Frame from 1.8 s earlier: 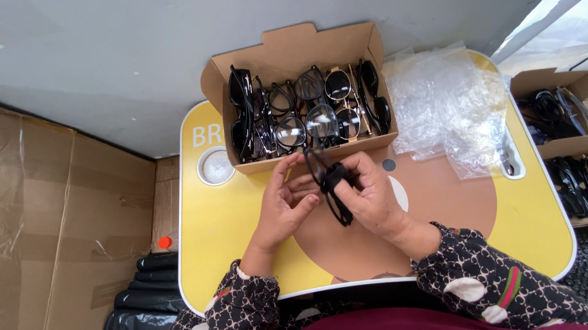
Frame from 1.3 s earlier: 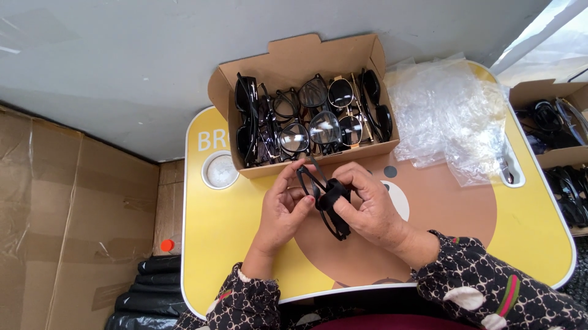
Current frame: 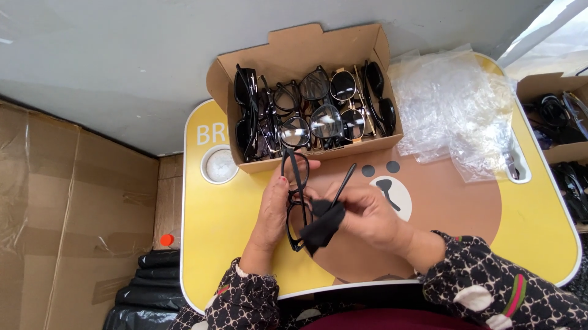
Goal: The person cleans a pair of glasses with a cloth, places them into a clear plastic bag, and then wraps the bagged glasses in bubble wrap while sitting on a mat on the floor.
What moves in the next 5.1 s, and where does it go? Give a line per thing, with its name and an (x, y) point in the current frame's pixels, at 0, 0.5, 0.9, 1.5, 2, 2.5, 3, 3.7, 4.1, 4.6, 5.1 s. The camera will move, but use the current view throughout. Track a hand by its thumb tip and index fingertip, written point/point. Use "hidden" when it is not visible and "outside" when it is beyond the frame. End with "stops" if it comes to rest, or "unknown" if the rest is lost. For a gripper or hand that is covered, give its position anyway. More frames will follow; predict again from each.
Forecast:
black-framed clear glasses: (299, 199) (292, 196) (300, 205) (317, 214) (308, 208) (307, 206) (313, 213) (305, 203) (305, 202) (299, 201) (292, 200)
black cleaning cloth: (322, 225) (344, 214) (333, 194) (339, 197) (322, 232) (319, 243) (331, 213) (314, 221) (318, 228) (360, 210) (339, 183)
left hand: (282, 176)/(300, 153) (274, 172)/(293, 148) (287, 179)/(307, 158) (317, 198)/(328, 175) (300, 185)/(320, 160) (297, 183)/(315, 161) (311, 193)/(325, 170) (297, 181)/(312, 158) (294, 179)/(309, 156) (287, 176)/(304, 154) (279, 172)/(305, 154)
right hand: (319, 215)/(319, 213) (349, 197)/(343, 198) (334, 174)/(330, 181) (331, 178)/(318, 184) (310, 229)/(309, 230) (318, 246)/(320, 247) (318, 197)/(314, 201) (318, 222)/(311, 222) (322, 227)/(313, 230) (349, 193)/(340, 200) (337, 181)/(327, 175)

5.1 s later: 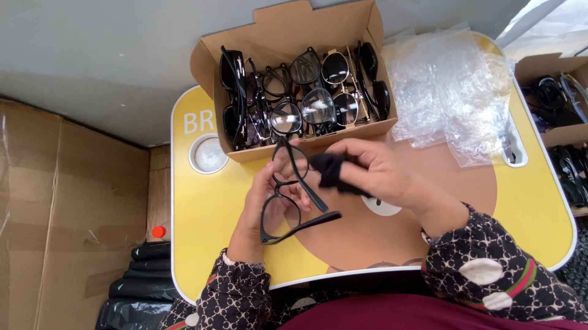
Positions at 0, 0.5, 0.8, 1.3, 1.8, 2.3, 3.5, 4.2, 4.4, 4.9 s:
black-framed clear glasses: (285, 191) (296, 197) (294, 194) (294, 193) (294, 196) (293, 197) (293, 192) (288, 188) (283, 185) (280, 182)
black cleaning cloth: (333, 172) (332, 165) (308, 164) (300, 167) (300, 172) (301, 170) (315, 178) (308, 171) (308, 196) (292, 208)
left hand: (271, 161)/(297, 143) (289, 168)/(313, 152) (283, 162)/(317, 166) (278, 162)/(321, 175) (279, 158)/(319, 163) (276, 163)/(318, 176) (279, 161)/(303, 142) (265, 154)/(295, 143) (259, 156)/(281, 134) (254, 156)/(278, 135)
right hand: (330, 170)/(320, 164) (336, 148)/(343, 139) (304, 193)/(306, 172) (304, 215)/(297, 176) (309, 223)/(297, 179) (305, 222)/(292, 173) (321, 206)/(302, 177) (320, 185)/(304, 171) (325, 196)/(296, 194) (307, 258)/(279, 205)

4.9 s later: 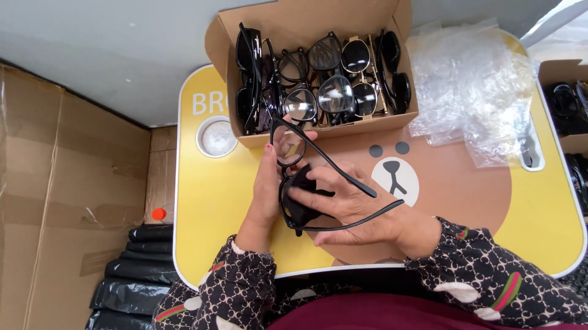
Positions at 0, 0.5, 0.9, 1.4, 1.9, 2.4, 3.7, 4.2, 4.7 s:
black-framed clear glasses: (290, 171) (288, 172) (265, 166) (281, 169) (285, 171) (274, 167) (308, 184) (312, 185) (314, 187)
black cleaning cloth: (303, 198) (302, 201) (304, 206) (300, 198) (303, 200) (306, 197) (322, 172) (326, 177) (323, 180)
left hand: (267, 142)/(291, 123) (264, 144)/(284, 120) (234, 145)/(246, 111) (253, 147)/(267, 115) (258, 146)/(274, 114) (245, 148)/(257, 117) (294, 154)/(317, 132) (301, 156)/(323, 130) (302, 156)/(323, 131)
right hand: (316, 250)/(290, 193) (308, 248)/(285, 199) (315, 263)/(283, 199) (315, 257)/(285, 205) (308, 247)/(284, 195) (316, 256)/(291, 198) (327, 181)/(323, 169) (324, 179)/(323, 167) (322, 181)/(320, 170)

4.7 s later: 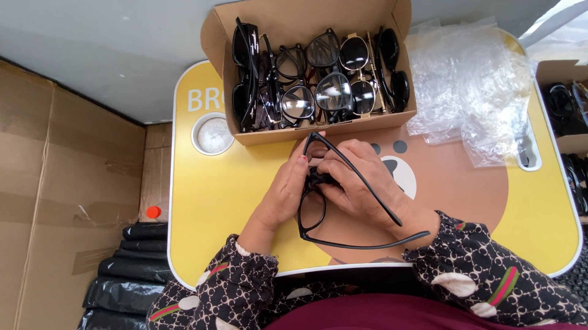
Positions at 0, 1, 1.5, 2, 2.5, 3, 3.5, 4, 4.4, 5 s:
black-framed clear glasses: (312, 185) (309, 183) (310, 184) (305, 186) (303, 187) (302, 189) (298, 186) (300, 186) (301, 185) (313, 192)
black cleaning cloth: (321, 178) (320, 168) (322, 167) (342, 169) (361, 160) stops
left hand: (300, 154)/(322, 129) (297, 152)/(314, 126) (290, 152)/(306, 128) (284, 150)/(308, 130) (282, 147)/(311, 132) (292, 153)/(310, 132) (290, 151)/(307, 132) (292, 153)/(308, 133) (290, 152)/(305, 131) (298, 167)/(319, 135)
right hand: (320, 179)/(318, 168) (314, 186)/(316, 180) (317, 188)/(321, 183) (342, 174)/(345, 174) (338, 186)/(331, 171) (328, 202)/(307, 195) (326, 200)/(303, 187) (354, 234)/(347, 182) (352, 227)/(355, 152) (322, 181)/(324, 144)

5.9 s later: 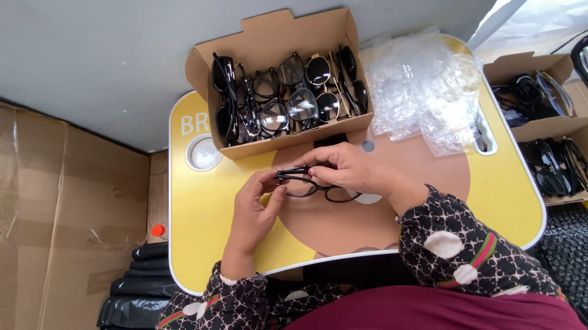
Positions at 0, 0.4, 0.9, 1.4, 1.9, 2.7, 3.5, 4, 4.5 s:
black-framed clear glasses: (320, 186) (304, 184) (301, 186) (296, 178) (294, 169) (295, 168) (302, 166) (313, 158) (313, 158)
black cleaning cloth: (331, 144) (330, 157) (327, 158) (321, 137) (278, 186) (285, 172) (320, 153) (359, 176) (359, 176)
left hand: (283, 188)/(282, 173) (268, 195)/(260, 185) (266, 194)/(262, 179) (265, 193)/(265, 176) (285, 203)/(270, 176) (287, 201)/(271, 177) (288, 200)/(272, 174) (289, 193)/(282, 159) (285, 185)/(276, 162)
right hand: (313, 169)/(297, 169) (324, 157)/(318, 153) (339, 163)/(335, 161) (342, 140)/(332, 140) (293, 189)/(287, 187) (294, 184)/(288, 174) (326, 166)/(320, 149) (393, 163)/(400, 148) (379, 131)/(383, 127)

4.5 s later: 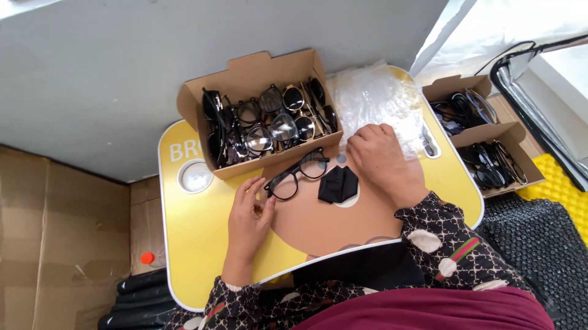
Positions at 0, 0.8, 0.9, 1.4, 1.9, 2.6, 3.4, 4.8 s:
black-framed clear glasses: (298, 174) (298, 174) (298, 174) (298, 174) (298, 174) (298, 174) (298, 174) (302, 212)
black cleaning cloth: (338, 185) (338, 185) (338, 185) (359, 172) (356, 178) stops
small clear plastic bag: hidden (270, 228) (260, 231) (228, 237) (228, 237) (227, 240) (226, 239) (222, 245)
left hand: (273, 199)/(265, 179) (251, 230)/(211, 206) (247, 235)/(202, 211) (214, 248)/(186, 233) (275, 253)/(261, 212) (277, 248)/(256, 214) (278, 248)/(254, 213) (272, 245)/(246, 215)
right hand: (349, 146)/(352, 142) (298, 271)/(289, 265) (294, 269)/(282, 263) (341, 199)/(343, 182) (280, 240)/(280, 219) (271, 229)/(269, 214) (279, 235)/(262, 227) (305, 209)/(300, 205)

